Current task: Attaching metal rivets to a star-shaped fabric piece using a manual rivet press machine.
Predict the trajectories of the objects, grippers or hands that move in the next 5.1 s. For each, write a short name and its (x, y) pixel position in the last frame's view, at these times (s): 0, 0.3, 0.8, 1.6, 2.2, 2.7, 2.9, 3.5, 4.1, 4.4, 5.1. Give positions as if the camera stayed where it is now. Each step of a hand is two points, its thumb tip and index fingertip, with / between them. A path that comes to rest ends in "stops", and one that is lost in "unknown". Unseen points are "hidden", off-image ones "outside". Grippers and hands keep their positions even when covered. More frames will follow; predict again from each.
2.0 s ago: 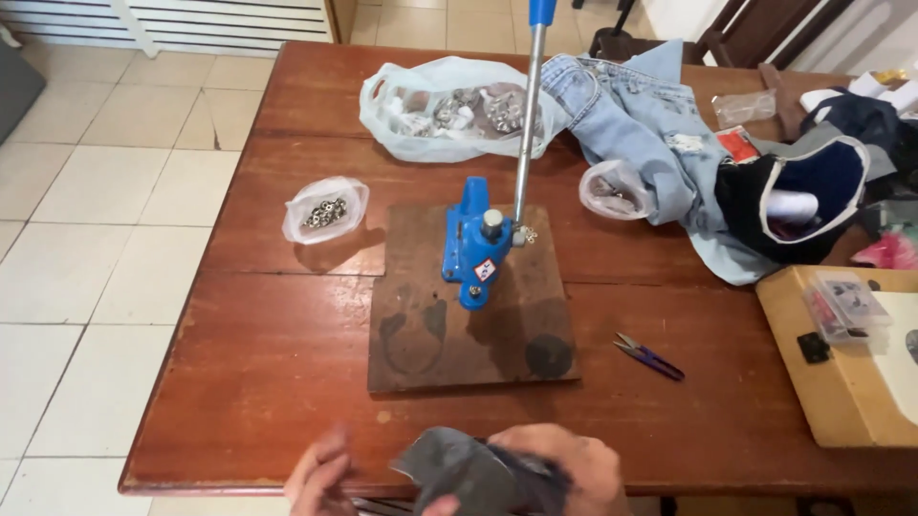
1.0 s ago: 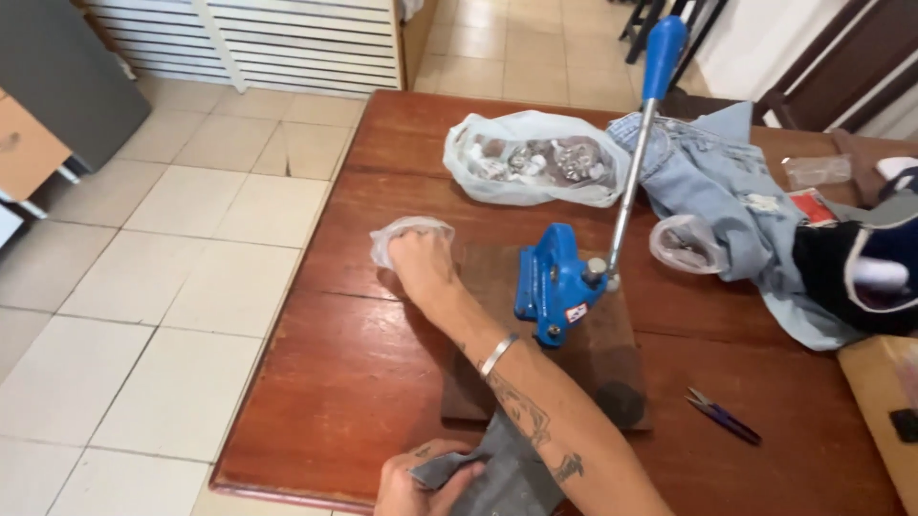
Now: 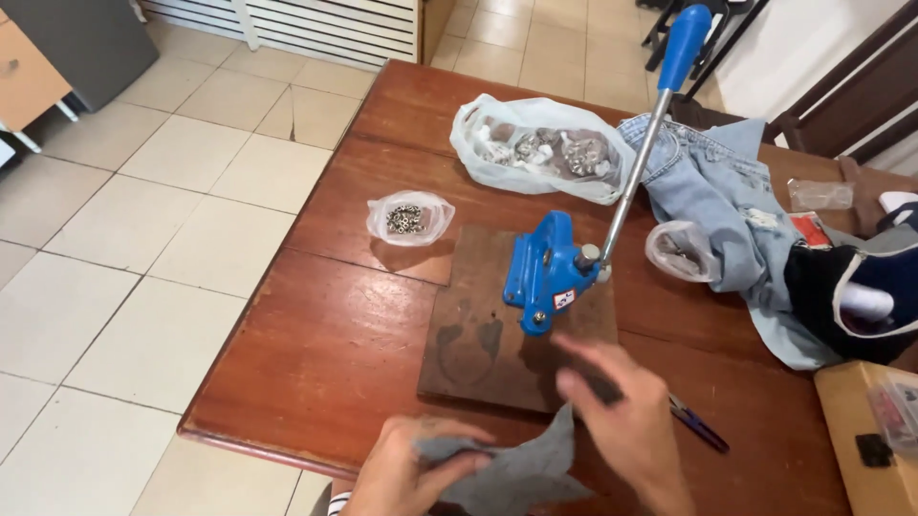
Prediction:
grey star-shaped fabric piece: (516, 470) (538, 403) (545, 363) (536, 361) (547, 362) (550, 364) (560, 361) (563, 358) (563, 359) (546, 363) (544, 365)
small metal washer ring: hidden hidden hidden hidden hidden hidden hidden (615, 276) (622, 284) (558, 324) (552, 328)
left hand: (493, 462)/(496, 444) (534, 370)/(531, 369) (531, 311)/(505, 333) (535, 311)/(515, 317) (548, 329)/(546, 316) (551, 330)/(548, 317) (549, 331)/(542, 321) (549, 331)/(540, 322) (549, 331)/(542, 319) (550, 332)/(547, 318) (552, 336)/(548, 314)
right hand: (561, 379)/(558, 339) (564, 381)/(556, 373) (542, 305)/(548, 318) (540, 310)/(548, 319) (541, 307)/(547, 306) (552, 315)/(561, 303) (601, 303)/(619, 290) (618, 274)/(623, 270) (624, 281)/(626, 286) (561, 318)/(567, 319) (551, 326)/(558, 323)

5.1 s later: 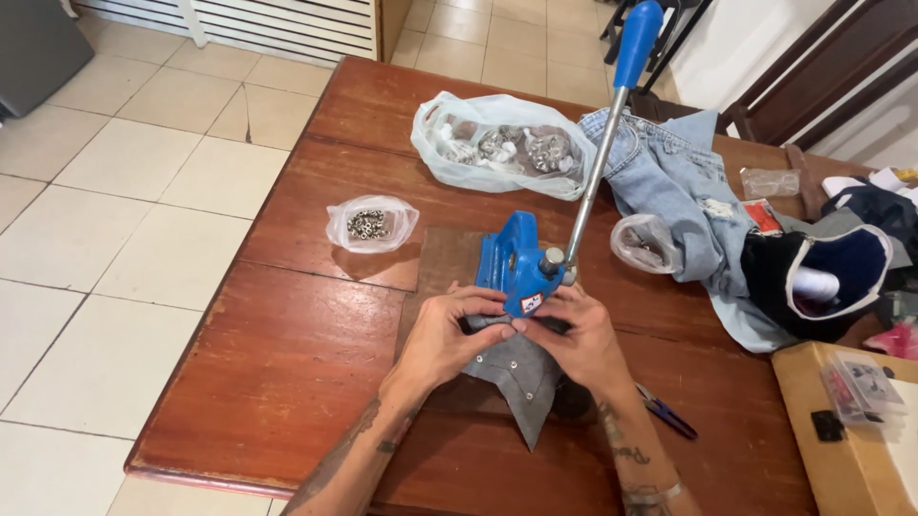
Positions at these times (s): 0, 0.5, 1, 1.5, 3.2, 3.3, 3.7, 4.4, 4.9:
grey star-shaped fabric piece: (509, 363) (514, 362) (508, 360) (507, 357) (528, 416) (500, 354) (504, 350) (507, 410) (511, 446)
rivet press lever with blue handle: (610, 129) (610, 129) (610, 129) (692, 112) (720, 278) (713, 142) (611, 131) stops
left hand: (515, 333)/(510, 311) (513, 335)/(510, 312) (517, 289)/(512, 236) outside/(837, 33) (848, 246)/(761, 315) outside/(789, 82) (537, 130)/(526, 129) (500, 392)/(498, 402) (508, 409)/(509, 416)
right hand: (513, 323)/(520, 319) (511, 323)/(513, 308) (510, 318)/(533, 317) (510, 317)/(527, 316) (621, 314)/(605, 309) (541, 319)/(540, 286) (529, 324)/(543, 276) (540, 424)/(578, 349) (524, 409)/(521, 402)

